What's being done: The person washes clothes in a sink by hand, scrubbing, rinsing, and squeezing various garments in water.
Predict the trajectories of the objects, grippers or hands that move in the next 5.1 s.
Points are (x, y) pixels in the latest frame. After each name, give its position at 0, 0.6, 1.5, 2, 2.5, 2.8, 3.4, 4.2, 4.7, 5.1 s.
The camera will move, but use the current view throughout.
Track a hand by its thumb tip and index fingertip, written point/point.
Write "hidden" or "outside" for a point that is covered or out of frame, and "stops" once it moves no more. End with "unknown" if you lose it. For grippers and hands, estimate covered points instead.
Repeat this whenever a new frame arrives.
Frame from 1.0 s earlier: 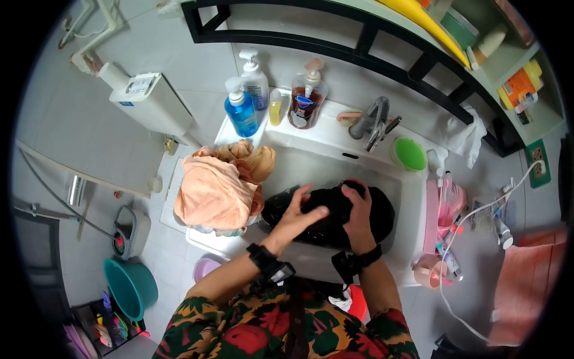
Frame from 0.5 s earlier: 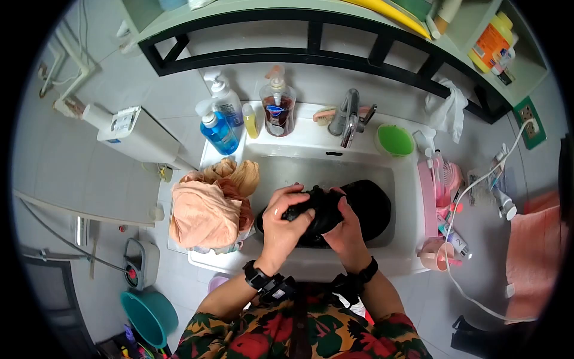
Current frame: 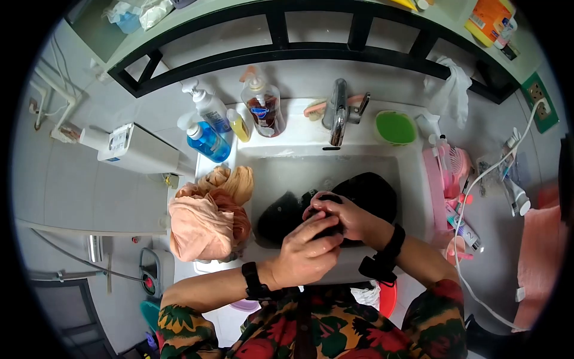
small black garment: (326, 218) (319, 231) (195, 273) (199, 232) (189, 227) stops
large black garment: (359, 202) (359, 202) (359, 202) (359, 202) (326, 218) (325, 215) (338, 201) (330, 205) (344, 205) (329, 202)
left hand: (332, 250)/(333, 251) (335, 266)/(337, 261) (149, 271)/(156, 244) (193, 235)/(180, 208) (216, 272)/(208, 257) (281, 229)/(274, 225) (290, 161)/(285, 154) (308, 175)/(290, 170) (333, 174)/(329, 165) (317, 193)/(313, 168)
right hand: (317, 201)/(313, 206) (304, 229)/(308, 223) (234, 316)/(223, 283) (199, 277)/(209, 259) (333, 233)/(336, 213) (332, 227)/(321, 202) (357, 177)/(358, 178) (345, 180)/(344, 179) (364, 180)/(362, 177) (353, 217)/(362, 188)

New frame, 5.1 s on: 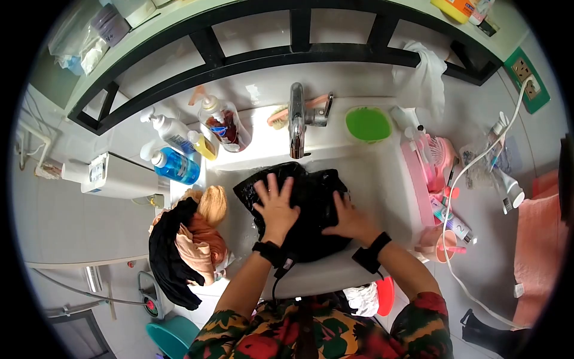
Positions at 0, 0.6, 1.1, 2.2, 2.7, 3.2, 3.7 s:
large black garment: (307, 211) (309, 216) (299, 215) (271, 294) (272, 253) (234, 299) (256, 263)
left hand: (292, 203)/(284, 179) (269, 195)/(272, 198) (223, 197)/(226, 193) (244, 227)/(235, 216) (289, 244)/(260, 206) (316, 247)/(282, 207) (293, 258)/(309, 236)
right hand: (333, 224)/(339, 191) (343, 207)/(347, 181) (368, 190)/(361, 174) (315, 189)/(311, 168) (310, 192)/(309, 176) (260, 239)/(259, 215) (293, 226)/(275, 173)

